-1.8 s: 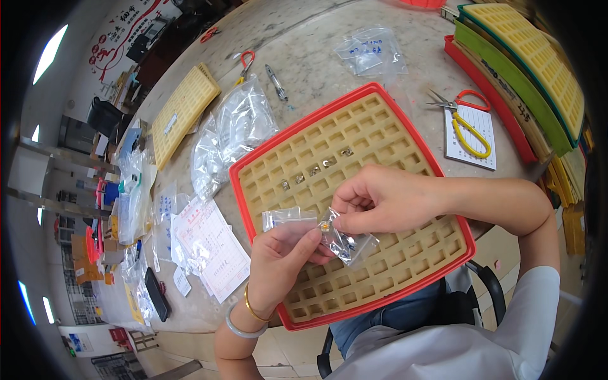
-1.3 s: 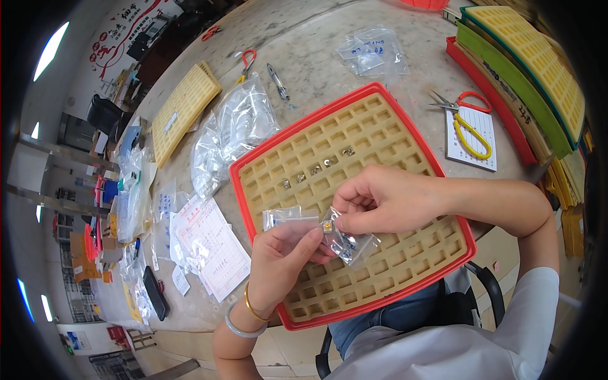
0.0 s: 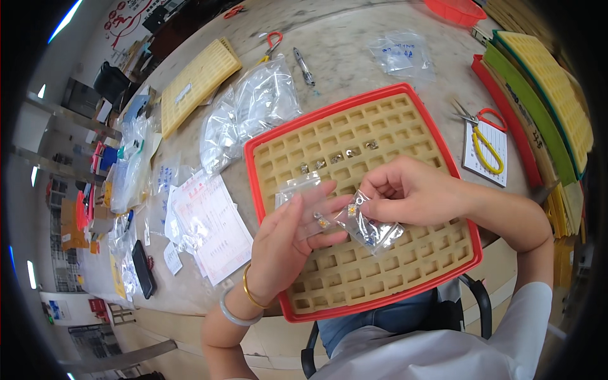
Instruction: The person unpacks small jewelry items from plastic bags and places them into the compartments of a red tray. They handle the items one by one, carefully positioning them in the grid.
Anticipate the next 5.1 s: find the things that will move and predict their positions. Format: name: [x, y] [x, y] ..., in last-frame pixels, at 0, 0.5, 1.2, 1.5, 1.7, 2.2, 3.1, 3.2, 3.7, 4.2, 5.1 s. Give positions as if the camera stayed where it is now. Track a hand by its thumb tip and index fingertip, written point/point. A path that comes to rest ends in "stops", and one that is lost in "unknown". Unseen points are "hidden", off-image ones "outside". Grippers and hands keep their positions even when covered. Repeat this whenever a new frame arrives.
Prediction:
clear bag of mixed jewelry with blue writing: [371, 226] [374, 215] [380, 209] [381, 211] [382, 211] [382, 212] [384, 210] [383, 210] [381, 204] [372, 187] [368, 177]
small plain clear zip bag: [308, 204] [311, 207] [339, 221] stops
small zip bag with blue characters and rings: [287, 201] [287, 201] [287, 201] [305, 216] [306, 219] [290, 208] [287, 203] [288, 205] [291, 201] [298, 200] [283, 178]
small gold and silver pendant: [323, 222] [326, 229] [348, 239] stops
left hand: [296, 192]/[330, 185] [303, 203]/[325, 186] [291, 216]/[284, 183] [305, 233]/[299, 202] [307, 233]/[302, 204] [293, 228]/[294, 196] [277, 198]/[280, 189] [280, 199]/[281, 189] [285, 199]/[286, 186] [290, 200]/[287, 188] [275, 191]/[271, 187]
right hand: [366, 214]/[368, 220] [369, 203]/[377, 207] [382, 199]/[389, 201] [383, 200]/[387, 202] [381, 200]/[386, 202] [384, 201]/[388, 202] [382, 198]/[386, 200] [381, 199]/[387, 200] [378, 191]/[379, 194] [373, 174]/[373, 177] [373, 160]/[372, 167]

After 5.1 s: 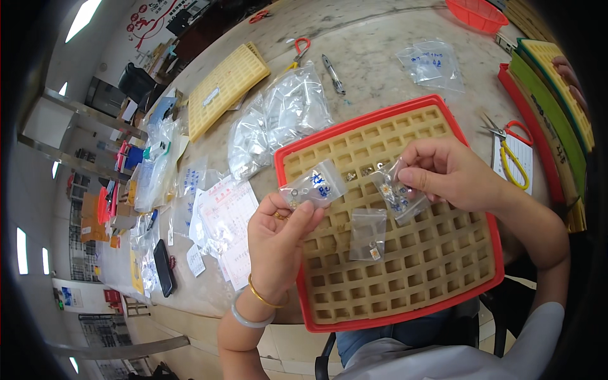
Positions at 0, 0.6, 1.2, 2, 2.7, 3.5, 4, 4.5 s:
small zip bag with blue characters and rings: [313, 189] [321, 185] [328, 183] stops
left hand: [305, 202]/[300, 198] [315, 209]/[311, 202] [320, 210]/[315, 196] [320, 211]/[312, 198] [318, 214]/[308, 202] [320, 213]/[312, 199] stops
right hand: [403, 175]/[402, 182] [401, 176]/[402, 181] [402, 176]/[402, 184] [401, 181]/[400, 185] [401, 189]/[398, 188] [402, 186]/[402, 189] [403, 183]/[402, 188] unknown

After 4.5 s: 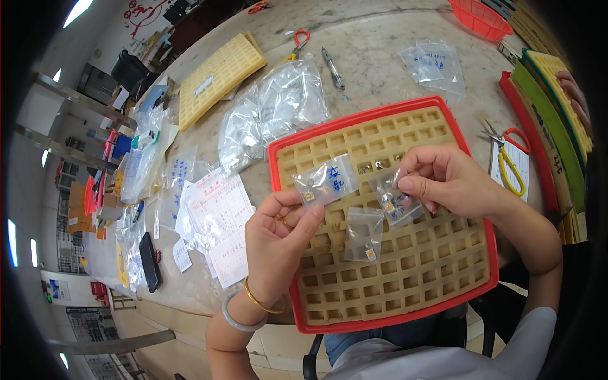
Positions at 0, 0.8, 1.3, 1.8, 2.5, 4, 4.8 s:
clear bag of mixed jewelry with blue writing: [398, 200] [399, 199] [399, 199] [400, 188] [535, 131] stops
small zip bag with blue characters and rings: [326, 182] [323, 182] [323, 183] [328, 186] [332, 185] [351, 196] [348, 198]
left hand: [318, 209]/[309, 195] [313, 210]/[304, 195] [315, 210]/[306, 196] [318, 212]/[308, 198] [321, 212]/[313, 200] [339, 228]/[333, 218] [336, 224]/[330, 217]

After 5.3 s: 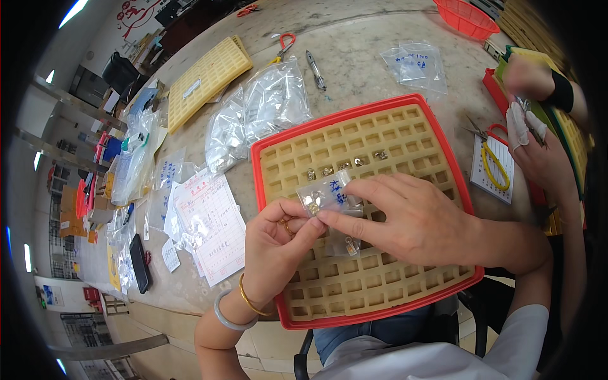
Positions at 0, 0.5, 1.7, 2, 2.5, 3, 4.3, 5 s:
small zip bag with blue characters and rings: [328, 195] [329, 194] [330, 193] [327, 195] [332, 193] [330, 195] [335, 199] [308, 217]
left hand: [316, 221]/[310, 212] [319, 223]/[312, 214] [318, 222]/[313, 213] [317, 222]/[311, 213] [310, 225]/[303, 215] [305, 223]/[296, 217] [314, 222]/[308, 217] [299, 223]/[303, 200]
right hand: [370, 233]/[339, 213] [370, 229]/[335, 208] [372, 229]/[341, 211] [369, 232]/[340, 213] [367, 235]/[329, 212] [361, 241]/[336, 221] [376, 193]/[374, 168] [372, 213]/[369, 197]

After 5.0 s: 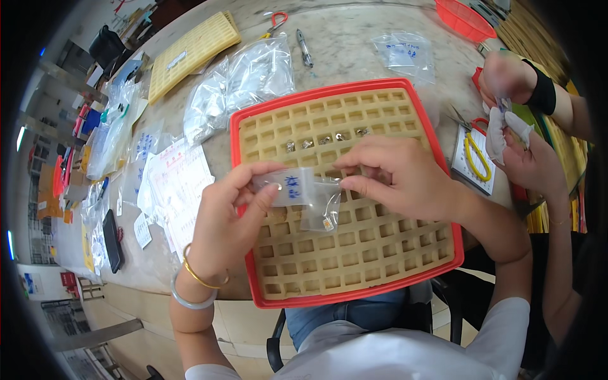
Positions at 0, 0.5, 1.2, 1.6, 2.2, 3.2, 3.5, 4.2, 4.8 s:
small plain clear zip bag: [321, 206] [317, 207] [316, 210] [320, 216] [331, 195] [379, 222] [375, 217] [362, 227] [349, 235]
small zip bag with blue characters and rings: [283, 187] [268, 180] stops
small gold and silver pendant: [328, 223] [326, 221] [331, 218] [336, 220] [324, 202] [308, 244] [309, 244] [331, 229] [325, 206]
left hand: [273, 194]/[279, 171] [267, 191]/[283, 157] [302, 197]/[300, 201] [306, 178]/[304, 193] [298, 186]/[314, 208] [296, 253]/[301, 241] [299, 255]/[302, 244] [321, 225]/[323, 216] [313, 216]/[315, 190]
right hand: [349, 189]/[347, 173] [345, 192]/[347, 178] [345, 224]/[342, 228] [349, 224]/[352, 230] [360, 194]/[367, 215] [407, 215]/[428, 199] [378, 200]/[406, 193] [351, 238]/[346, 225] [349, 209]/[337, 202]

